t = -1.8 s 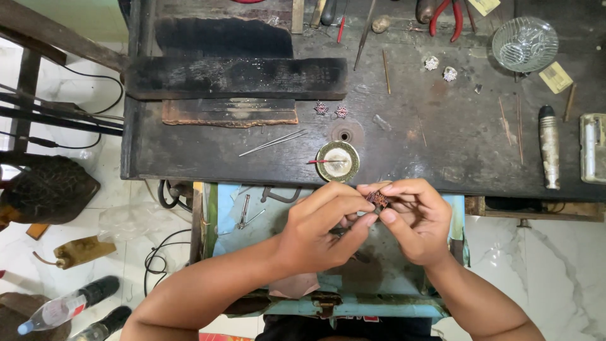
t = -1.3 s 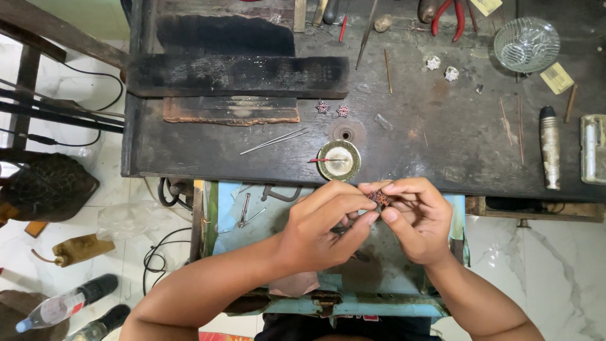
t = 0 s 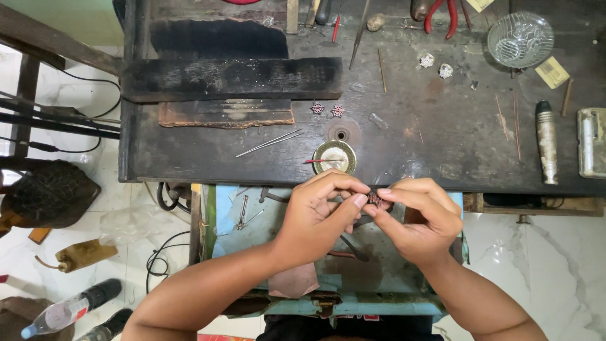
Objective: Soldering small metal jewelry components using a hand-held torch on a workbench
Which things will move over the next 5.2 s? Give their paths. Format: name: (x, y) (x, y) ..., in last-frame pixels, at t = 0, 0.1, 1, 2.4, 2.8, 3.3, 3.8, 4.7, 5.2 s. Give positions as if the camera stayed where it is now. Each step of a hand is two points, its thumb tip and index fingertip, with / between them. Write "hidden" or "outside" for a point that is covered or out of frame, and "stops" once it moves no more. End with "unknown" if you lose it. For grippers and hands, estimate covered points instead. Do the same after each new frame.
small copper filigree jewelry piece with prongs: (374, 198) (374, 198) (377, 194) (375, 195) (376, 196) (377, 196) (376, 195) (388, 199) (394, 171)
left hand: (361, 197)/(367, 190) (361, 197)/(367, 190) (358, 195)/(362, 184) (371, 195)/(371, 189) (369, 194)/(371, 188) (369, 194)/(371, 190) (355, 183)/(359, 173) (312, 169)/(311, 149) (309, 165)/(311, 157)
right hand: (366, 200)/(382, 192) (366, 200)/(381, 192) (370, 208)/(383, 187) (370, 211)/(388, 192) (370, 209)/(387, 192) (369, 210)/(386, 193) (372, 208)/(396, 184) (393, 214)/(398, 194) (401, 184)/(403, 166)

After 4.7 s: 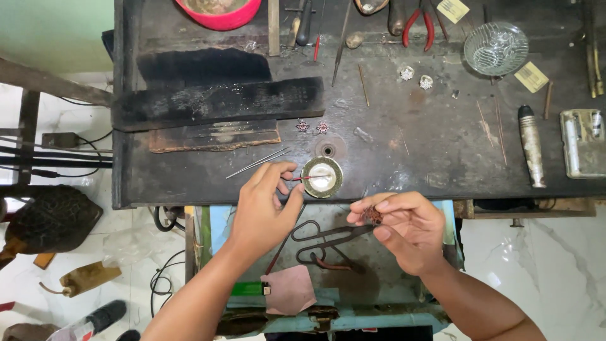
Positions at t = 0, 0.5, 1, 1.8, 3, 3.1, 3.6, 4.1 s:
small copper filigree jewelry piece with prongs: (371, 215) (376, 186) (385, 177) (383, 177) (371, 181) (369, 182) (361, 193) (358, 204)
thin red-handled needle pick: (309, 177) (302, 176) (299, 174) (303, 176) (302, 184) (302, 185) (302, 189) (307, 203)
left hand: (298, 188)/(296, 169) (296, 184)/(297, 177) (293, 176)/(295, 174) (296, 176)/(299, 177) (297, 182)/(297, 185) (298, 181)/(298, 185) (296, 185)/(299, 188) (301, 199)/(305, 200)
right hand: (377, 230)/(381, 210) (384, 199)/(385, 182) (379, 188)/(393, 167) (377, 187)/(392, 165) (371, 190)/(381, 171) (371, 190)/(380, 171) (361, 201)/(368, 181) (354, 212)/(358, 192)

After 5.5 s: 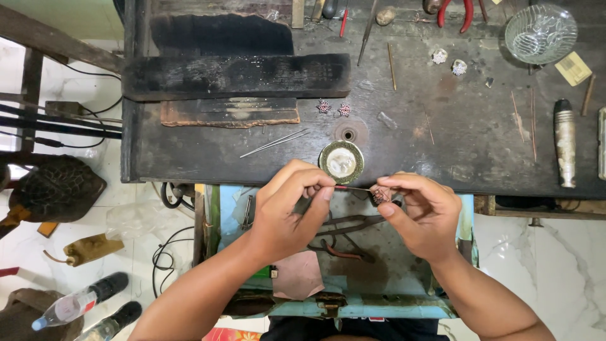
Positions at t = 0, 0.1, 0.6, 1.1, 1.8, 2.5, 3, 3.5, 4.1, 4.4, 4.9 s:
small copper filigree jewelry piece with prongs: (382, 194) (381, 194) (381, 194) (381, 194) (383, 190) (382, 191) (382, 191) (382, 191) (383, 192) (391, 184) (404, 168)
thin red-handled needle pick: (348, 189) (348, 188) (347, 186) (347, 186) (350, 189) (352, 190) (351, 190) (351, 190) (351, 191) (335, 171) (332, 165)
left hand: (326, 182)/(331, 184) (327, 182)/(331, 184) (325, 182)/(329, 184) (326, 182)/(330, 184) (327, 185)/(331, 185) (330, 186)/(334, 185) (329, 185)/(333, 184) (329, 187)/(332, 184) (329, 187)/(333, 186) (318, 170)/(319, 170) (316, 166)/(316, 168)
right hand: (379, 204)/(385, 185) (378, 204)/(385, 185) (379, 204)/(386, 186) (377, 203)/(386, 185) (373, 199)/(391, 189) (374, 197)/(390, 190) (373, 198)/(390, 191) (372, 198)/(390, 191) (372, 200)/(390, 190) (383, 192)/(397, 179) (396, 179)/(421, 156)

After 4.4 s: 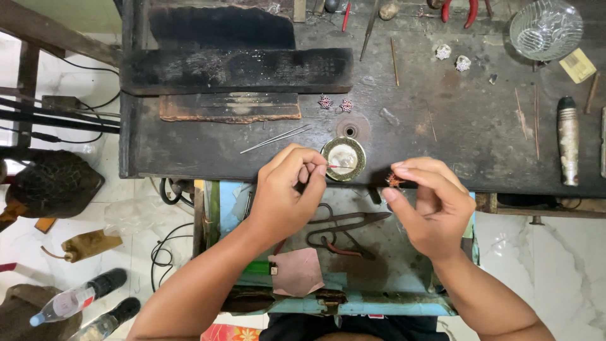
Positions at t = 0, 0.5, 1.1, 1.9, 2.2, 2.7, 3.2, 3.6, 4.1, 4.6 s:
small copper filigree jewelry piece with prongs: (393, 180) (406, 164) (406, 164) (398, 170) (392, 173) (382, 185) stops
thin red-handled needle pick: (337, 167) (333, 161) (335, 166) (337, 167) (345, 179) stops
left hand: (319, 166)/(321, 165) (317, 161)/(318, 164) (319, 165)/(320, 169) (319, 166)/(322, 168) (323, 176)/(327, 177) (326, 177)/(330, 177) stops
right hand: (384, 188)/(399, 175) (398, 176)/(423, 152) (395, 176)/(422, 153) (387, 181)/(412, 162) (385, 183)/(402, 167) (377, 196)/(393, 182) (375, 198)/(389, 184) stops

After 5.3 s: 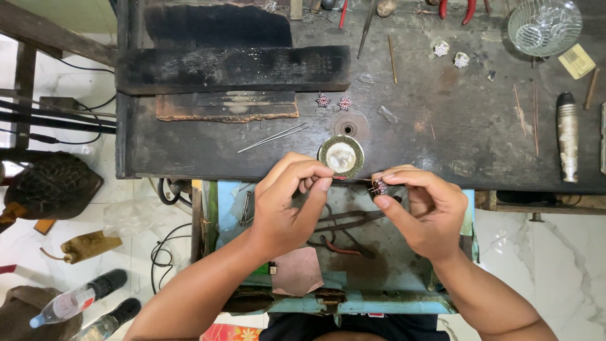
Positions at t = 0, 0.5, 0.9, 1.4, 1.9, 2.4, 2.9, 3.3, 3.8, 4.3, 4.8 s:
small copper filigree jewelry piece with prongs: (379, 188) (379, 188) (379, 188) (383, 178) (391, 165) (389, 169) (386, 175) (385, 177) stops
thin red-handled needle pick: (348, 178) (349, 179) (349, 179) (336, 163) (334, 162) (338, 166) (354, 181) (355, 182) (354, 181) (354, 182) (351, 178)
left hand: (323, 174)/(329, 171) (324, 175)/(330, 173) (325, 174)/(331, 173) (317, 164)/(319, 165) (316, 161)/(317, 166) (319, 165)/(321, 168) (329, 180)/(334, 178) (331, 181)/(336, 178) (333, 181)/(336, 178) (332, 181)/(338, 180) (328, 177)/(331, 174)
right hand: (375, 197)/(387, 185) (377, 198)/(389, 185) (375, 198)/(389, 185) (378, 189)/(392, 175) (385, 171)/(401, 162) (382, 173)/(397, 167) (382, 178)/(397, 178) stops

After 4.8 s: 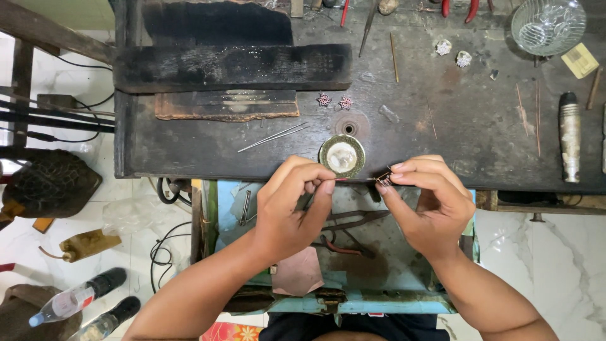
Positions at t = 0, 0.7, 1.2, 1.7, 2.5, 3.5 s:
small copper filigree jewelry piece with prongs: (383, 179) (380, 184) (380, 182) (386, 178) (377, 187) (368, 206)
thin red-handled needle pick: (351, 179) (351, 181) (350, 179) (333, 160) (348, 158) hidden
left hand: (328, 177)/(332, 175) (328, 179)/(332, 177) (327, 176)/(330, 176) (316, 162)/(317, 166) (360, 199)/(360, 173) (365, 213)/(370, 196)
right hand: (379, 181)/(393, 179) (372, 190)/(390, 179) (372, 190)/(389, 180) (380, 183)/(394, 178) (372, 193)/(383, 185) (365, 209)/(377, 196)

